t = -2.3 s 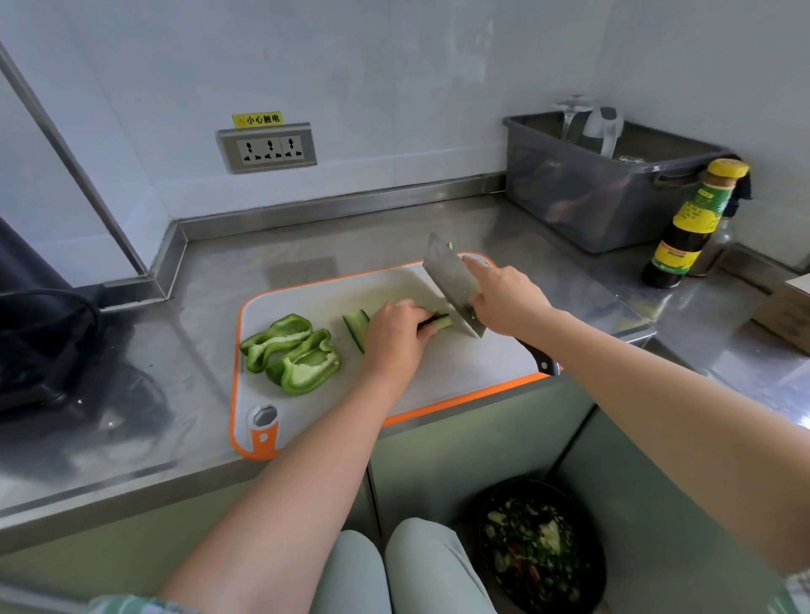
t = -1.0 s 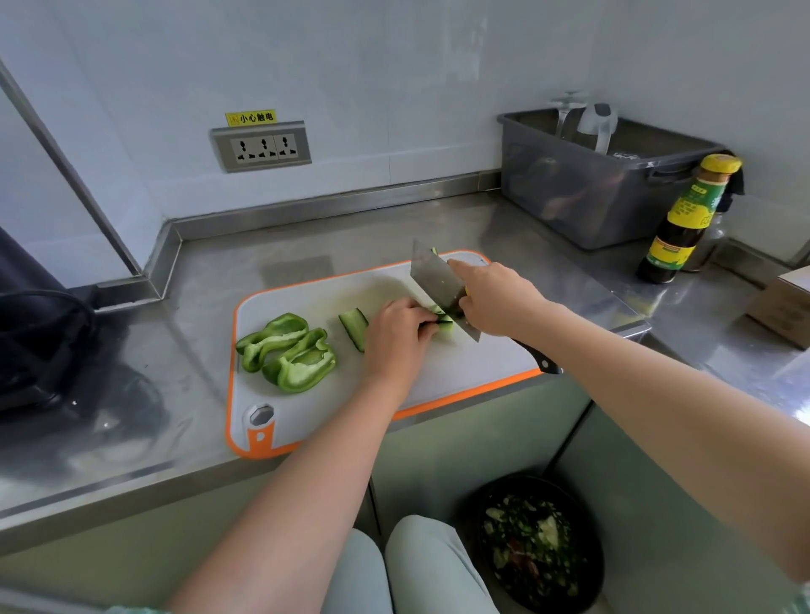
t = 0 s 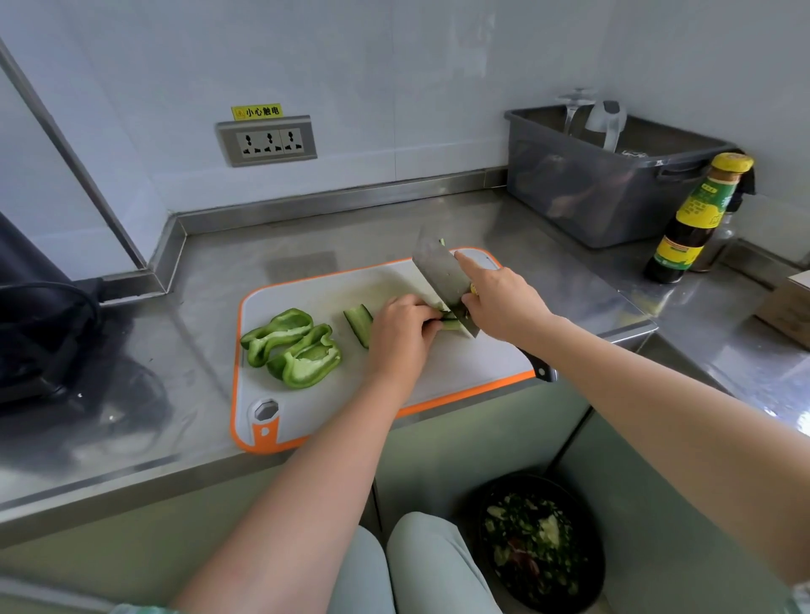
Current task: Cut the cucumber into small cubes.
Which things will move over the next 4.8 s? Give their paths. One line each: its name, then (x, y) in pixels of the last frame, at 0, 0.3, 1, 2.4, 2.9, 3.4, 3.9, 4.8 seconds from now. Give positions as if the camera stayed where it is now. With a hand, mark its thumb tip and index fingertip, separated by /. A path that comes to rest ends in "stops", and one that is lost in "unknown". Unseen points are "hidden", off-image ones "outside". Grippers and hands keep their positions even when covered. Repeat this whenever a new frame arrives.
right hand: (471, 289)/(459, 247) (474, 290)/(457, 259) (473, 290)/(457, 264) (469, 294)/(456, 267) (475, 276)/(464, 235) (470, 300)/(457, 270) (466, 282)/(455, 240) (457, 294)/(444, 264)

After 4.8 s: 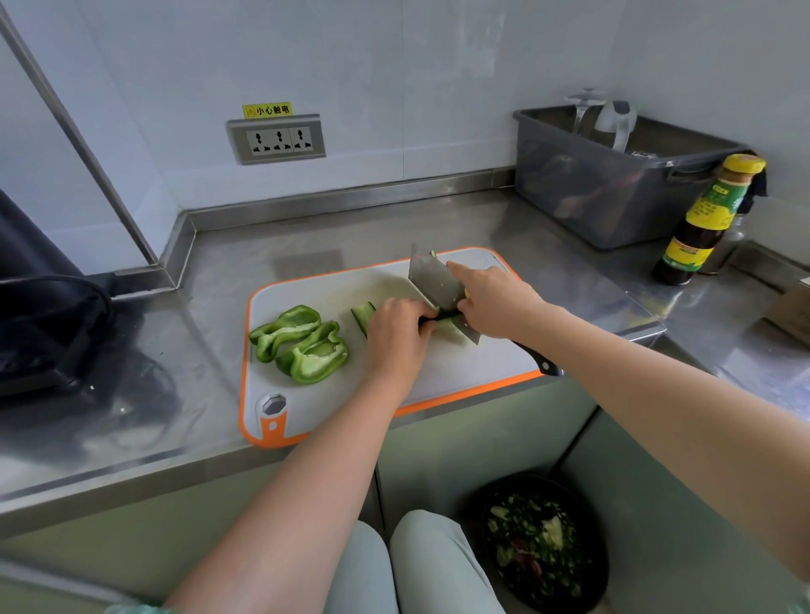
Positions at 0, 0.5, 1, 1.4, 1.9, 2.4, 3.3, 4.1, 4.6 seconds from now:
left hand: (430, 322)/(437, 317) (430, 321)/(429, 318) (433, 322)/(425, 319) (434, 322)/(428, 313) (430, 322)/(431, 318) (431, 322)/(433, 317) (430, 316)/(432, 314) (414, 325)/(416, 319) (416, 324)/(416, 322)
right hand: (465, 293)/(452, 263) (465, 277)/(453, 236) (463, 292)/(453, 250) (475, 289)/(462, 258) (468, 285)/(460, 243) (463, 300)/(452, 269) (464, 286)/(454, 247) stops

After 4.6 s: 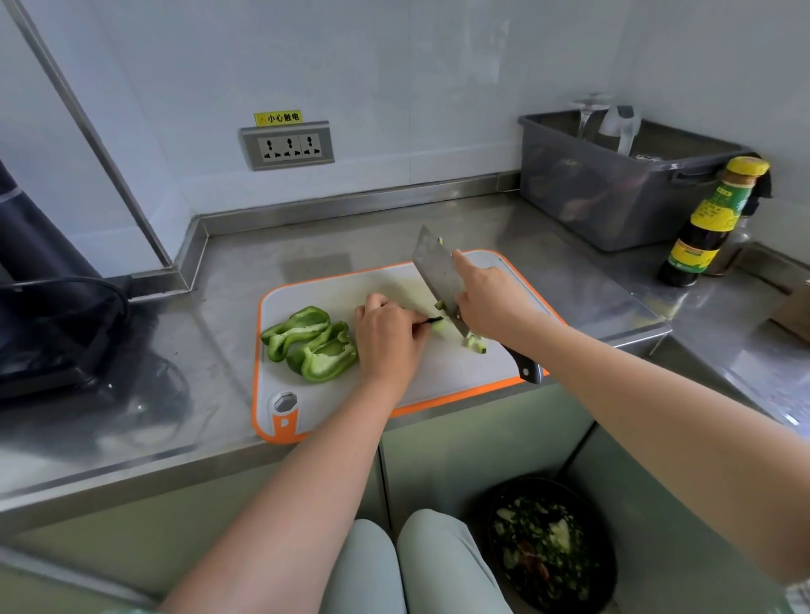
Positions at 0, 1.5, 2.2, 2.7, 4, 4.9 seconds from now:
steel cleaver with black handle: (447, 285) (438, 298) (433, 298) (432, 303) (425, 298) (439, 310)
left hand: (423, 325)/(423, 323) (417, 328)/(415, 329) (419, 327)/(416, 326) (418, 325)/(416, 325) (417, 327)/(415, 330) (390, 323)/(389, 316)
right hand: (464, 288)/(456, 251) (450, 300)/(445, 272) (445, 300)/(440, 269) (447, 303)/(439, 275) (441, 301)/(436, 271) (449, 314)/(445, 286)

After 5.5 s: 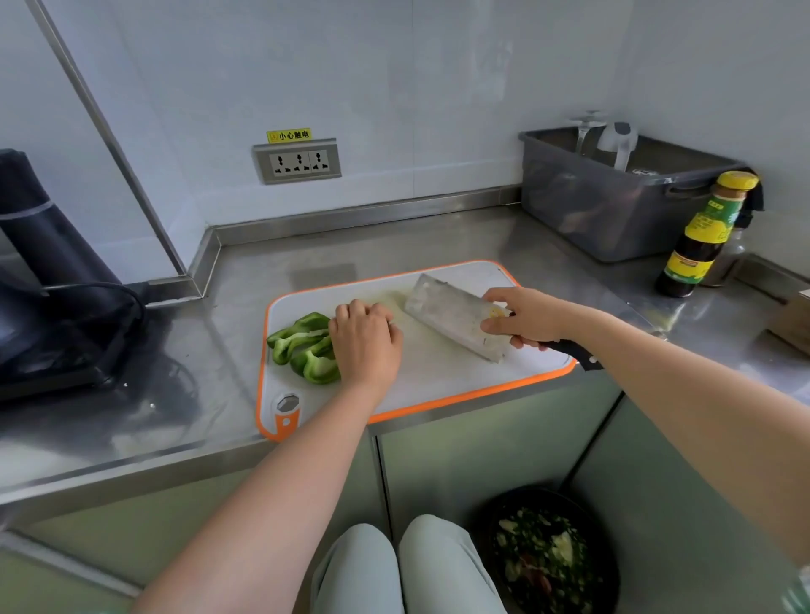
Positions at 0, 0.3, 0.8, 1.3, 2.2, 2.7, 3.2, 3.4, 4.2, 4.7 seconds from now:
steel cleaver with black handle: (467, 319) (473, 293) (475, 305) (468, 277) (444, 295) (443, 306) (444, 304) (436, 305) (459, 241) (521, 244)
thick cucumber slab: hidden hidden (398, 320) (376, 330) stops
thin cucumber sliver: hidden hidden hidden hidden (423, 276) (417, 267) (441, 276) (445, 277) (464, 285) (481, 290)
left hand: (388, 323)/(387, 317) (392, 320)/(387, 309) (392, 325)/(391, 305) (451, 271)/(460, 297) (429, 290)/(446, 289) (424, 288)/(440, 290) (422, 293)/(428, 298) (418, 289)/(429, 299) (443, 255)/(459, 263) (470, 288)/(478, 287)
right hand: (484, 327)/(483, 312) (483, 298)/(487, 273) (491, 310)/(493, 290) (489, 289)/(493, 268) (460, 283)/(446, 280) (440, 277)/(415, 271) (460, 275)/(458, 264) (439, 282)/(428, 272) (486, 279)/(470, 271) (528, 256)/(526, 268)

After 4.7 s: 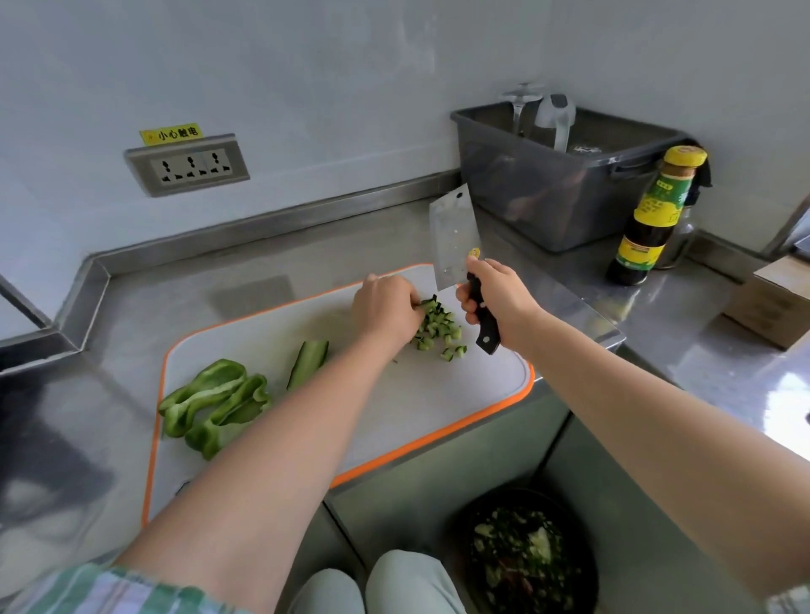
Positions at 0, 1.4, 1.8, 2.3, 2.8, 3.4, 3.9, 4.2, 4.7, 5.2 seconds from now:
steel cleaver with black handle: (459, 248) (414, 327) (416, 323) (397, 333) (391, 324) (387, 326) (384, 321) (376, 337) (391, 322) (392, 330)
thin cucumber sliver: (423, 303) (363, 343) (381, 365) (389, 362) (388, 360) (384, 364) (383, 366) (380, 366) (389, 364) (391, 366)
left hand: (410, 303)/(419, 298) (348, 348)/(358, 334) (377, 364)/(374, 355) (367, 363)/(378, 364) (366, 363)/(378, 366) (363, 370)/(371, 371) (364, 373)/(372, 370) (361, 374)/(368, 380) (364, 361)/(375, 368) (371, 373)/(369, 378)
right hand: (469, 262)/(469, 275) (442, 337)/(447, 349) (446, 333)/(450, 343) (435, 342)/(435, 355) (433, 333)/(425, 342) (428, 339)/(420, 349) (424, 335)/(415, 344) (417, 351)/(411, 358) (432, 337)/(424, 346) (432, 340)/(428, 351)

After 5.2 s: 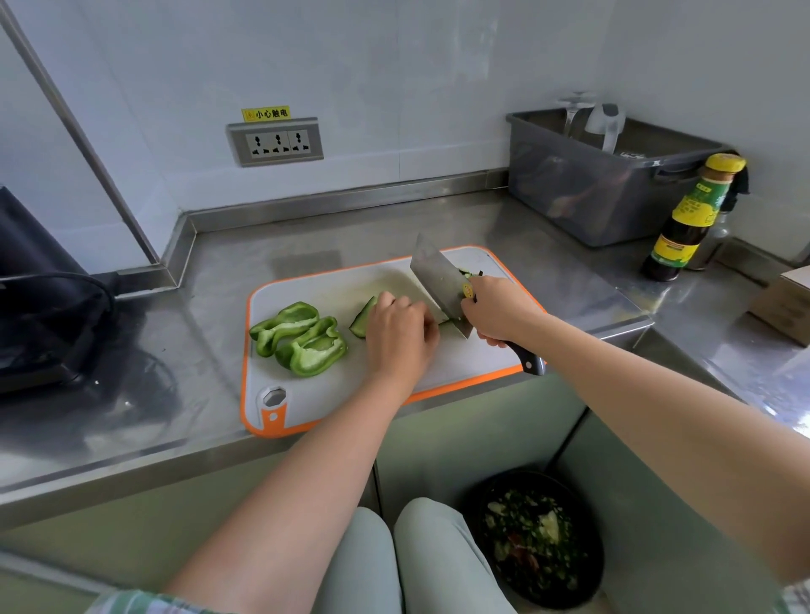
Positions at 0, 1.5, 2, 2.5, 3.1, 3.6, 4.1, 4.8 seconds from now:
steel cleaver with black handle: (448, 290) (448, 293) (446, 292) (447, 286) (458, 282) (484, 293) (486, 290) (470, 293)
thick cucumber slab: (362, 319) (362, 319) (362, 319) (362, 319) (362, 319) (376, 309) (386, 306) (397, 312)
left hand: (423, 327)/(421, 332) (424, 324)/(423, 330) (421, 327)/(424, 332) (420, 331)/(424, 335) (417, 325)/(423, 326) (378, 317)/(363, 312) (389, 311)/(369, 311) (405, 317)/(383, 311)
right hand: (481, 303)/(477, 310) (481, 304)/(477, 312) (478, 304)/(474, 312) (476, 305)/(473, 309) (485, 300)/(480, 305) (503, 308)/(498, 311) (504, 303)/(504, 307) (493, 306)/(495, 312)

